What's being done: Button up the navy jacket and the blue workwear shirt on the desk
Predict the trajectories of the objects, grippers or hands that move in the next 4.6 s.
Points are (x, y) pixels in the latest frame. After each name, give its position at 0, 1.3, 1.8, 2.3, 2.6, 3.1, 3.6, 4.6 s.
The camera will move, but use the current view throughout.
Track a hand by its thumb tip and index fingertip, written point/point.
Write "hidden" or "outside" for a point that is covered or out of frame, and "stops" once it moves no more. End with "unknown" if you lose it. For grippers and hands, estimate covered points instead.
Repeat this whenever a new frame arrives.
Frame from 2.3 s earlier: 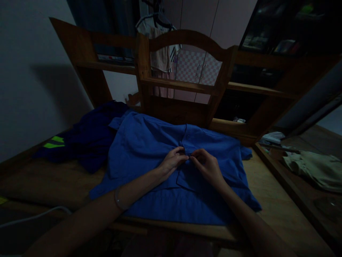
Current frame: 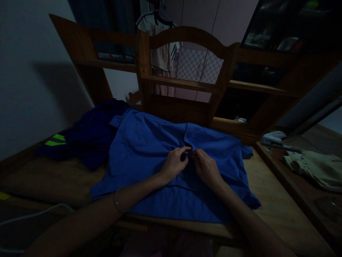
left hand: (187, 158)/(193, 149) (186, 145)/(184, 145) (188, 151)/(189, 139) (187, 146)/(191, 141) (187, 144)/(192, 143) (187, 144)/(195, 144) (186, 157)/(189, 155) (186, 160)/(187, 158)
right hand: (195, 157)/(192, 158) (196, 156)/(193, 155) (186, 170)/(183, 160) (188, 165)/(186, 158) (188, 165)/(184, 158) (194, 161)/(191, 158) (201, 153)/(197, 151) (197, 159)/(190, 157)

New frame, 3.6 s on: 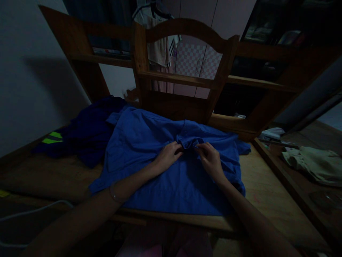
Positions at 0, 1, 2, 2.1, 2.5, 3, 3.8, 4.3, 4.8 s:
right hand: (199, 149)/(195, 148) (194, 155)/(187, 153) (193, 155)/(190, 154) (193, 154)/(190, 154) (193, 153)/(190, 151) (195, 152)/(191, 152) stops

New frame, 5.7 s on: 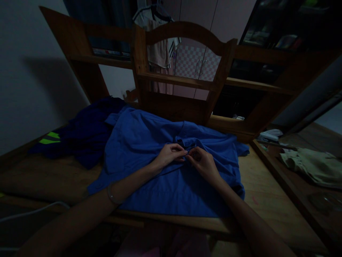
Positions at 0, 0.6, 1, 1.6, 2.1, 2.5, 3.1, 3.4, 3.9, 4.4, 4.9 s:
right hand: (189, 156)/(190, 155) (188, 157)/(189, 155) (188, 156)/(188, 155) (191, 155)/(189, 155) (191, 154)/(190, 154) (191, 153)/(190, 155) (194, 151)/(192, 156) (194, 151)/(192, 156) (192, 156)/(191, 155) (190, 158)/(190, 155) (190, 158)/(190, 154)

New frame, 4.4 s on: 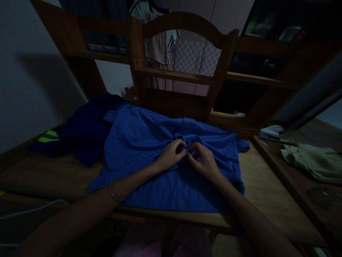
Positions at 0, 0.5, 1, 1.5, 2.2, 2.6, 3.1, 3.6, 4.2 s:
left hand: (186, 150)/(188, 148) (186, 149)/(188, 149) (185, 150)/(187, 150) (185, 151)/(188, 151) (183, 150)/(188, 151) (184, 148)/(188, 151) (181, 139)/(181, 138) (177, 142)/(177, 146) (178, 143)/(177, 143)

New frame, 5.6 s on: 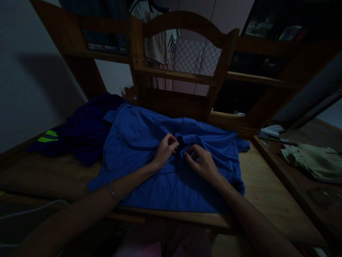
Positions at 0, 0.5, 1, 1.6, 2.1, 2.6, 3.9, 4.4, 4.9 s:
blue workwear shirt: (173, 164) (173, 164) (173, 165) (171, 164) (170, 164) (169, 167) hidden hidden (161, 222)
left hand: (178, 143)/(177, 143) (178, 143)/(177, 142) (179, 144)/(178, 142) (179, 142)/(178, 143) (173, 137)/(171, 129) (115, 183)/(119, 170) unknown
right hand: (188, 155)/(188, 155) (188, 155)/(189, 155) (188, 155)/(188, 155) (187, 155)/(188, 155) (208, 164)/(207, 166) (248, 196)/(237, 180) unknown

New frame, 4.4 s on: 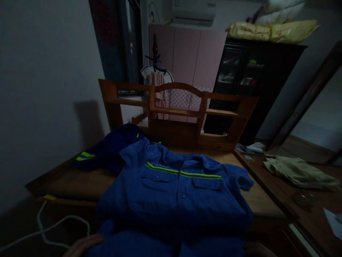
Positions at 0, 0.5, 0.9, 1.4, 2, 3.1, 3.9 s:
blue workwear shirt: hidden (177, 194) (178, 191) (179, 188) (180, 192) (177, 203) (177, 203)

